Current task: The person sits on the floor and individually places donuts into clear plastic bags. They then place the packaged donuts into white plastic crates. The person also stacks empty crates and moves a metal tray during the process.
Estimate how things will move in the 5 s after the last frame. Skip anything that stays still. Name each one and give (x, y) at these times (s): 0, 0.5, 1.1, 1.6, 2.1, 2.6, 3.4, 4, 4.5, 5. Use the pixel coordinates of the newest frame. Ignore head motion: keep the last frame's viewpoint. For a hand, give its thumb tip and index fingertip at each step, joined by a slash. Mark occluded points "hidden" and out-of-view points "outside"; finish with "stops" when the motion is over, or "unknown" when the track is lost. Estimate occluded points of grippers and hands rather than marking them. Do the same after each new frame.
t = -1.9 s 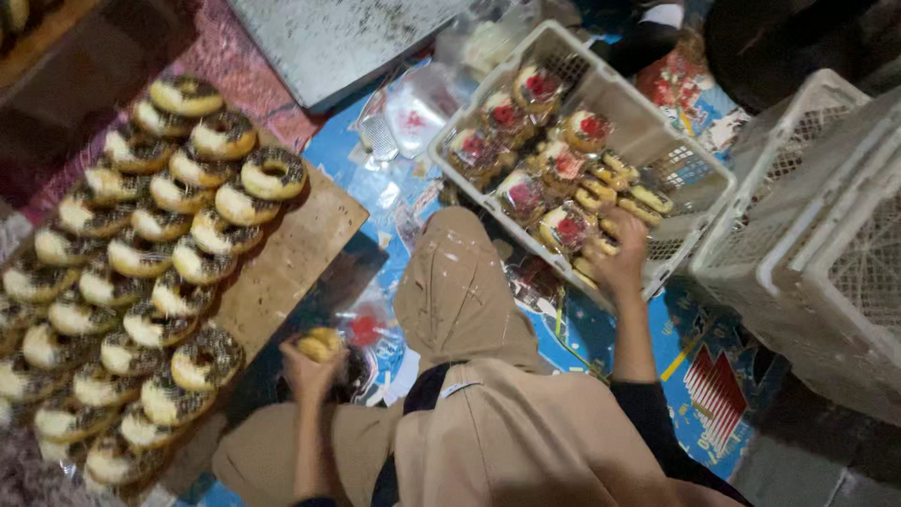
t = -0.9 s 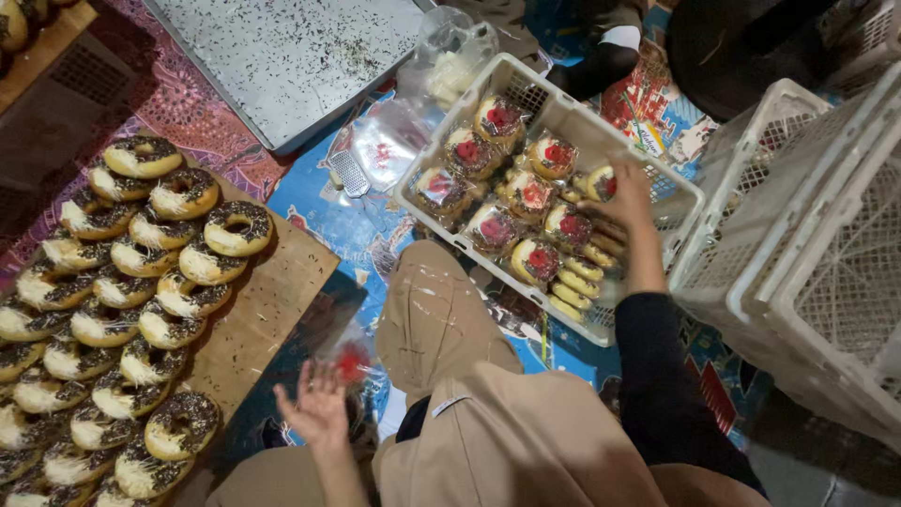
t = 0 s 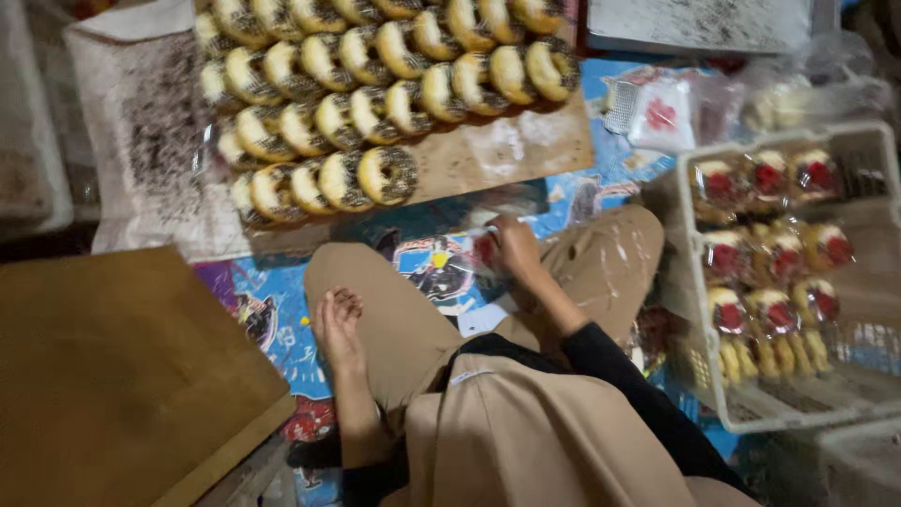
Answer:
chocolate and cheese donut: (387, 175) (387, 175) (387, 175) (387, 175) (387, 175) (413, 163) (450, 233) (410, 243) (399, 228) (449, 235)
clear plastic bag with red logo: (486, 249) (478, 252) (479, 242) (372, 254) (309, 284) (343, 260) (374, 217) (367, 223) (360, 219) (438, 234)
left hand: (327, 298)/(337, 291) (365, 295)/(364, 289) (485, 242)/(477, 234) (347, 240)/(346, 228) (280, 280)/(289, 262) (303, 260)/(319, 239) (373, 220)/(370, 191) (364, 229)/(355, 184) (391, 239)/(387, 181) (405, 241)/(410, 213)
right hand: (491, 238)/(488, 223) (482, 215)/(482, 206) (489, 263)/(482, 259) (397, 307)/(384, 265) (440, 183)/(463, 118) (401, 176)/(453, 123) (443, 254)/(511, 173) (416, 269)/(456, 177) (434, 250)/(480, 182) (441, 263)/(449, 210)

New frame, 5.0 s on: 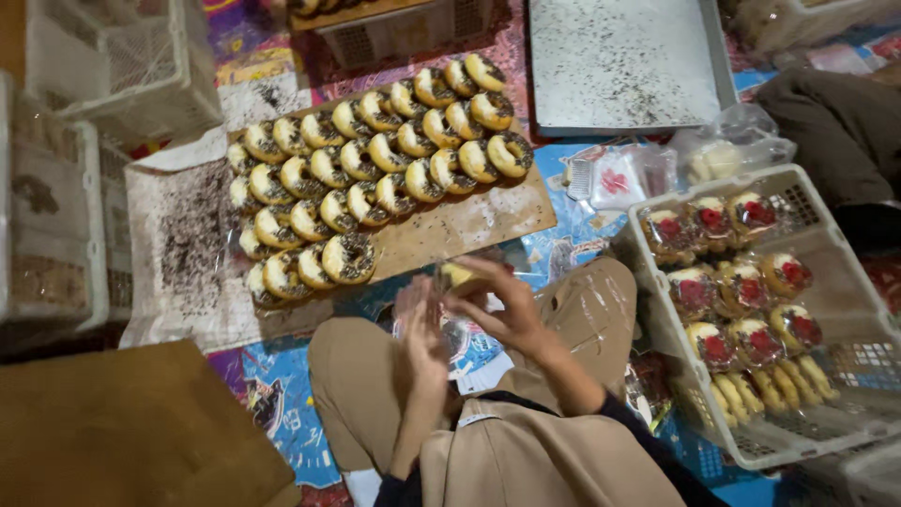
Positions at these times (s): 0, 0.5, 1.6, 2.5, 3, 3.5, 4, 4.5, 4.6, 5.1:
chocolate and cheese donut: (456, 279) (497, 283) (390, 372) (427, 308) stops
clear plastic bag with red logo: (448, 286) (473, 297) (396, 381) (425, 310) stops
clear plastic bag with red logo: hidden hidden (484, 311) (484, 311) (484, 311) (494, 291) (481, 300) (462, 281) (459, 268) (314, 362)
left hand: (420, 301)/(422, 276) (466, 326)/(459, 313) (374, 393)/(372, 405) (443, 330)/(429, 310) (445, 317)/(433, 302) (490, 302)/(489, 308) (456, 311)/(459, 294) (483, 318)/(485, 307) (481, 318)/(477, 308) (283, 372)/(291, 360)
right hand: (453, 311)/(455, 263) (479, 326)/(473, 313) (430, 360)/(441, 360) (521, 265)/(535, 251) (525, 253)/(527, 256) (489, 313)/(496, 309) (490, 333)/(485, 327) (466, 311)/(440, 288) (457, 297)/(434, 266) (353, 283)/(376, 226)

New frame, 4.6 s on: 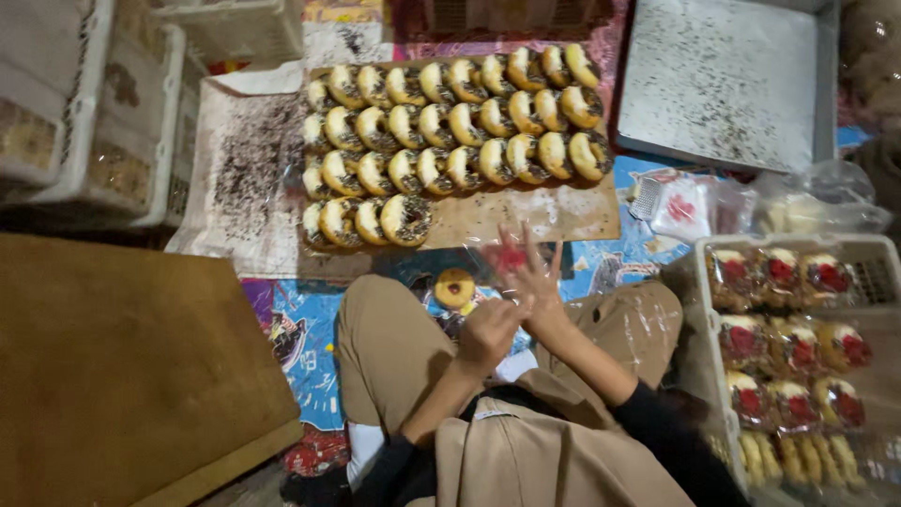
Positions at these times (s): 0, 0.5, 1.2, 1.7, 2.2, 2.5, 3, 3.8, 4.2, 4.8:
chocolate and cheese donut: (405, 220) (405, 221) (480, 212) (498, 288) (461, 257) (501, 273) (527, 266) (406, 317) (451, 282) (458, 277)
clear plastic bag with red logo: (507, 258) (335, 313) (371, 298) (440, 262) (451, 254) (490, 277) (522, 272) (406, 317) (451, 283) (458, 277)
clear plastic bag with red logo: hidden hidden hidden hidden hidden hidden hidden (512, 307) (510, 309) (566, 277)
left hand: (517, 314)/(516, 303) (307, 316)/(317, 307) (342, 303)/(349, 283) (421, 264)/(425, 244) (450, 266)/(463, 227) (463, 265)/(447, 247) (515, 301)/(512, 287) (381, 311)/(374, 319) (428, 295)/(423, 299) (561, 332)/(571, 317)
right hand: (497, 286)/(485, 250) (394, 247)/(430, 196) (455, 234)/(515, 201) (490, 312)/(548, 243) (487, 293)/(511, 237) (505, 288)/(519, 234) (534, 289)/(528, 270) (433, 309)/(436, 320) (519, 289)/(520, 284) (546, 313)/(552, 279)

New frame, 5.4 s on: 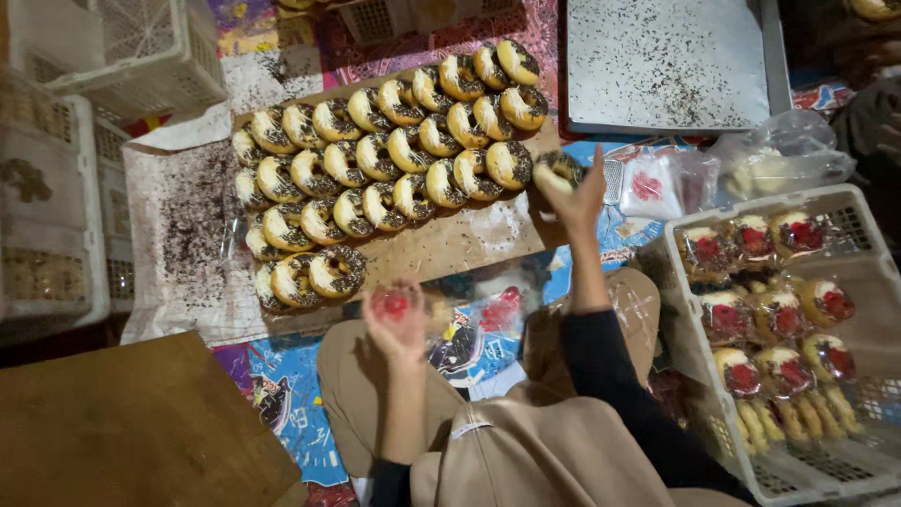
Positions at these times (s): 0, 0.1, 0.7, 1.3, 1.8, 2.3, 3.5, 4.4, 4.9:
chocolate and cheese donut: (559, 176) (549, 214) (490, 321) (428, 306) (501, 376) (460, 364) (419, 317) (439, 332) (439, 332)
clear plastic bag with red logo: (394, 303) (383, 311) (406, 291) (408, 301) (504, 373) (475, 355) (420, 315) (439, 332) (439, 332)
left hand: (365, 292)/(383, 288) (355, 304)/(371, 296) (368, 292)/(392, 274) (424, 307)/(422, 255) (486, 309)/(483, 298) (476, 358)/(467, 350) (334, 409)/(327, 412) outside outside
right hand: (532, 171)/(604, 137) (537, 236)/(590, 174) (485, 334)/(536, 260) (469, 310)/(489, 253) (506, 322)/(493, 265) (516, 308)/(516, 301) (410, 281)/(450, 274) (458, 253)/(465, 245) (445, 265)/(444, 258)

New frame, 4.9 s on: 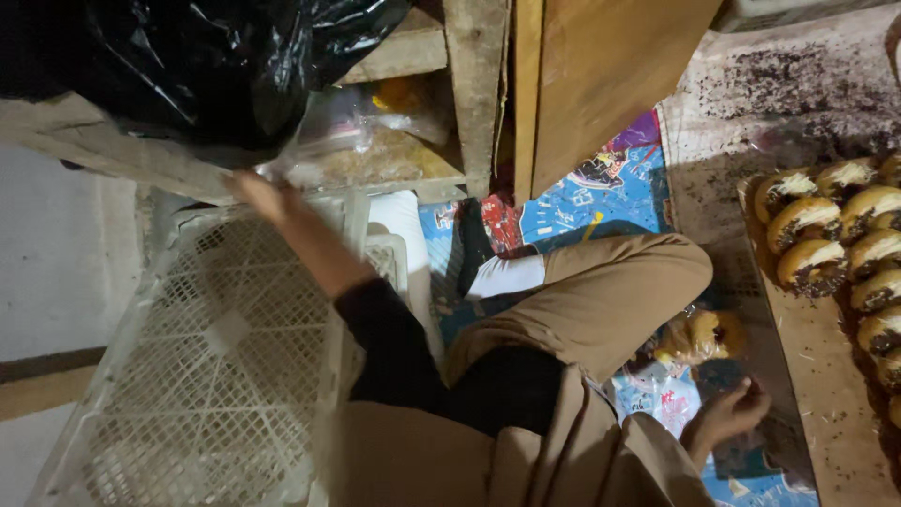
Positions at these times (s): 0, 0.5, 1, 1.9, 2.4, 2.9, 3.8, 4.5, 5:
chocolate and cheese donut: hidden hidden hidden hidden hidden hidden (662, 311) (656, 370) outside
chocolate and cheese donut: (715, 334) (715, 334) (715, 334) (715, 334) (689, 334) (686, 326) hidden outside outside
chocolate and cheese donut: (670, 345) (670, 345) (670, 345) hidden hidden hidden outside outside outside
clear plastic bag with red logo: hidden hidden hidden hidden hidden hidden (663, 312) (659, 377) outside
clear plastic bag with red logo: (715, 334) (715, 334) (715, 334) (715, 334) (693, 335) (688, 327) hidden hidden outside
clear plastic bag with red logo: (670, 345) (670, 345) (670, 345) hidden hidden hidden outside outside outside
pack of plastic bags with green logo: hidden (595, 327) outside outside hidden hidden hidden hidden hidden
left hand: (214, 150)/(206, 143) (574, 310)/(581, 269) (715, 348)/(726, 358) (614, 227)/(618, 230) (667, 342)/(675, 300) (664, 341)/(669, 307) (659, 338)/(685, 305) (690, 365)/(670, 377) outside
right hand: (756, 371)/(761, 369) (628, 367)/(636, 339) outside outside outside (614, 432)/(624, 424) outside outside outside

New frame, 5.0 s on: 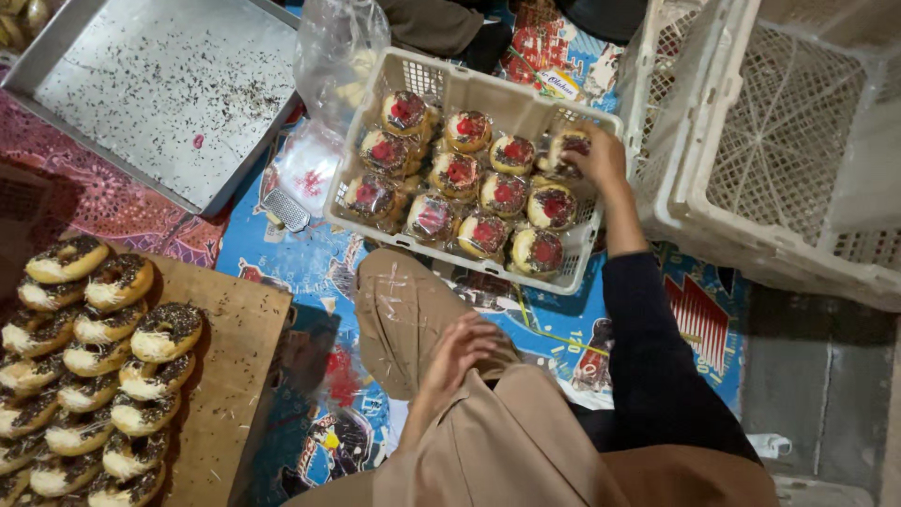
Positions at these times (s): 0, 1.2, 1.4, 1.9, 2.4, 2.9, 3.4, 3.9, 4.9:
left hand: (457, 327)/(472, 314) (336, 434)/(341, 419) outside outside outside outside outside outside outside
right hand: (552, 159)/(562, 128) (545, 203)/(555, 184) (518, 157)/(520, 139) (288, 503)/outside outside outside (384, 504)/outside (380, 487)/(374, 483) (309, 304)/(293, 296)

